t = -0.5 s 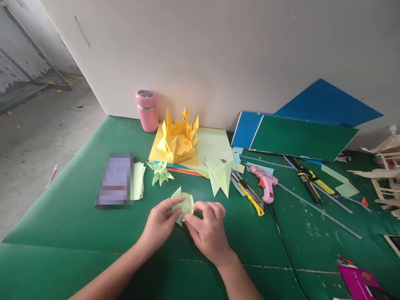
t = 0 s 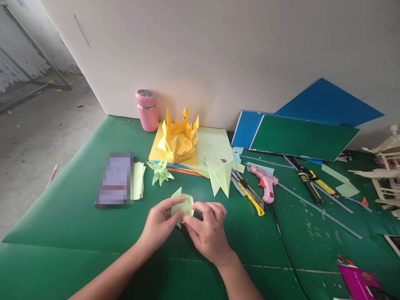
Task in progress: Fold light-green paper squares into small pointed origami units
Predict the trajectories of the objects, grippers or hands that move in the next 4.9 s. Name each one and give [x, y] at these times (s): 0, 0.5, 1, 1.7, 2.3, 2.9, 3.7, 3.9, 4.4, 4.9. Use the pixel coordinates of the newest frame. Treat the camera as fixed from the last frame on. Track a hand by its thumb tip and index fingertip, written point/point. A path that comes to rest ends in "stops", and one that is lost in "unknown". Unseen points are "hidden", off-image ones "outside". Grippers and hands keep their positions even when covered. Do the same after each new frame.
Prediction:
light-green folded origami paper: [182, 205] [182, 207] [182, 209] [181, 208] [184, 209] [183, 211] [187, 210] [187, 212] [186, 214] [187, 216]
left hand: [184, 209]/[186, 200] [184, 210]/[186, 201] [183, 209]/[186, 202] [182, 207]/[184, 198] [188, 211]/[185, 199] [183, 210]/[180, 205] [183, 205]/[176, 209] [182, 206]/[180, 202] [182, 203]/[177, 207] [183, 204]/[178, 210]
right hand: [189, 217]/[184, 221] [186, 217]/[183, 218] [189, 213]/[185, 218] [197, 213]/[194, 201] [191, 209]/[190, 219] [189, 211]/[189, 219] [197, 205]/[196, 213] [199, 205]/[197, 214] [199, 205]/[194, 213] [198, 206]/[195, 218]

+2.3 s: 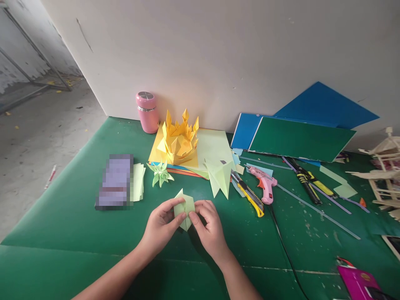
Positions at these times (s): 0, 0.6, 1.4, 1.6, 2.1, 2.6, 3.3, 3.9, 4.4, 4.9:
light-green folded origami paper: [184, 210] [183, 212] [188, 212] [187, 213] [186, 215] [187, 218] [184, 211] stops
left hand: [188, 212]/[185, 201] [183, 212]/[181, 207] [184, 207]/[176, 210] [183, 207]/[180, 204] [182, 204]/[177, 208] [184, 205]/[178, 211] [180, 208]/[180, 208] [164, 214]/[179, 224] [177, 223]/[183, 225] [179, 220]/[182, 228]
right hand: [191, 210]/[190, 220] [189, 212]/[190, 220] [197, 207]/[197, 214] [199, 206]/[197, 215] [199, 206]/[195, 215] [198, 208]/[195, 219] [190, 212]/[188, 211] [203, 213]/[186, 218] [194, 218]/[182, 218] [189, 220]/[183, 222]

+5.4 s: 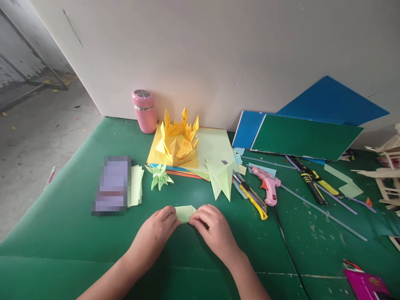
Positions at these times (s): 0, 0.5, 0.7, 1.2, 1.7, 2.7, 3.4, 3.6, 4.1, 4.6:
left hand: [175, 221]/[178, 227] [176, 216]/[177, 223] [175, 215]/[175, 223] [178, 213]/[175, 219] [178, 213]/[176, 219] [174, 215]/[177, 221] [176, 214]/[182, 210] [177, 210]/[180, 212] [175, 215]/[178, 220] [173, 218]/[179, 221]
right hand: [192, 216]/[191, 225] [192, 213]/[193, 223] [193, 213]/[193, 223] [193, 212]/[194, 222] [192, 211]/[193, 221] [194, 212]/[187, 203] [192, 209]/[186, 211] [191, 208]/[184, 209] [192, 214]/[185, 216] [193, 213]/[183, 215]

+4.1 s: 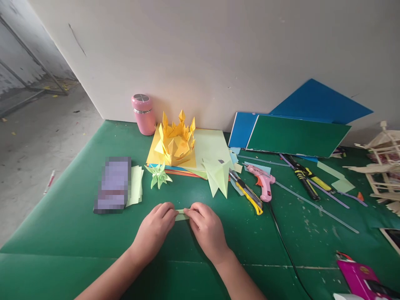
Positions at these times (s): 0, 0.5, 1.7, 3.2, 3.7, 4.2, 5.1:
light-green folded origami paper: [181, 215] [181, 214] [186, 214] [186, 205] [184, 206] [185, 208] [187, 206]
left hand: [174, 213]/[177, 218] [173, 216]/[178, 219] [177, 217]/[180, 220] [186, 203]/[183, 209] [186, 201]/[182, 209] [187, 206]/[181, 212] [189, 207]/[185, 209]
right hand: [190, 211]/[183, 214] [191, 211]/[182, 213] [192, 215]/[187, 209] [191, 204]/[187, 203] [188, 204]/[183, 204] [187, 206]/[184, 205] [188, 204]/[187, 199]

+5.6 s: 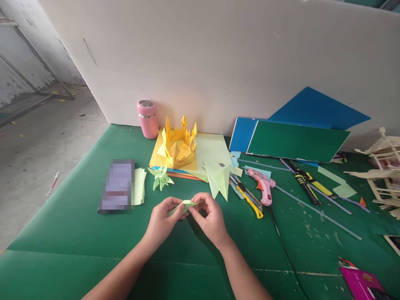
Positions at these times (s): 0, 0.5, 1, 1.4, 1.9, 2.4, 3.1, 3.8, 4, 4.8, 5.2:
light-green folded origami paper: [186, 205] [185, 204] [184, 204] [183, 204] [183, 203] [182, 203] [182, 205] [182, 210] stops
left hand: [188, 204]/[184, 208] [187, 205]/[186, 204] [186, 204]/[185, 202] [186, 205]/[184, 201] [184, 202]/[185, 197] [186, 202]/[183, 199] [184, 200]/[182, 200] [186, 208]/[185, 206] [185, 209]/[185, 209] [183, 208]/[182, 209] [183, 208]/[176, 203]
right hand: [191, 207]/[194, 204] [191, 208]/[186, 212] [188, 209]/[183, 210] [189, 207]/[186, 204] [189, 209]/[181, 206] [189, 208]/[185, 205] [187, 212]/[188, 201] [188, 210]/[186, 212] [188, 210]/[185, 214] [187, 211]/[182, 214] [188, 210]/[185, 209]

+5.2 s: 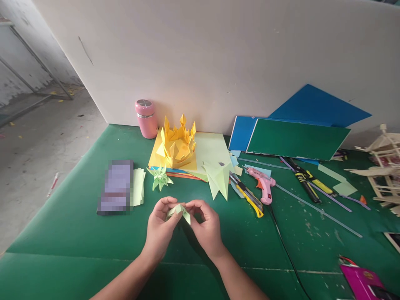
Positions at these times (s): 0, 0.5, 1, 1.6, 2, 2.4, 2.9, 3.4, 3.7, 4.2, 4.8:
left hand: [183, 208]/[176, 203] [184, 208]/[179, 204] [185, 207]/[182, 204] [189, 210]/[185, 207] [189, 210]/[185, 206] [190, 209]/[184, 203] [189, 208]/[184, 206] [186, 206]/[183, 206] [187, 209]/[184, 207] [188, 213]/[183, 209] [189, 217]/[185, 216]
right hand: [187, 210]/[185, 209] [187, 212]/[182, 209] [184, 211]/[185, 210] [188, 208]/[191, 214] [191, 207]/[192, 211] [188, 207]/[190, 208] [189, 206]/[192, 214] [190, 207]/[190, 208] [190, 209]/[195, 215] [188, 212]/[188, 208] [189, 216]/[187, 215]

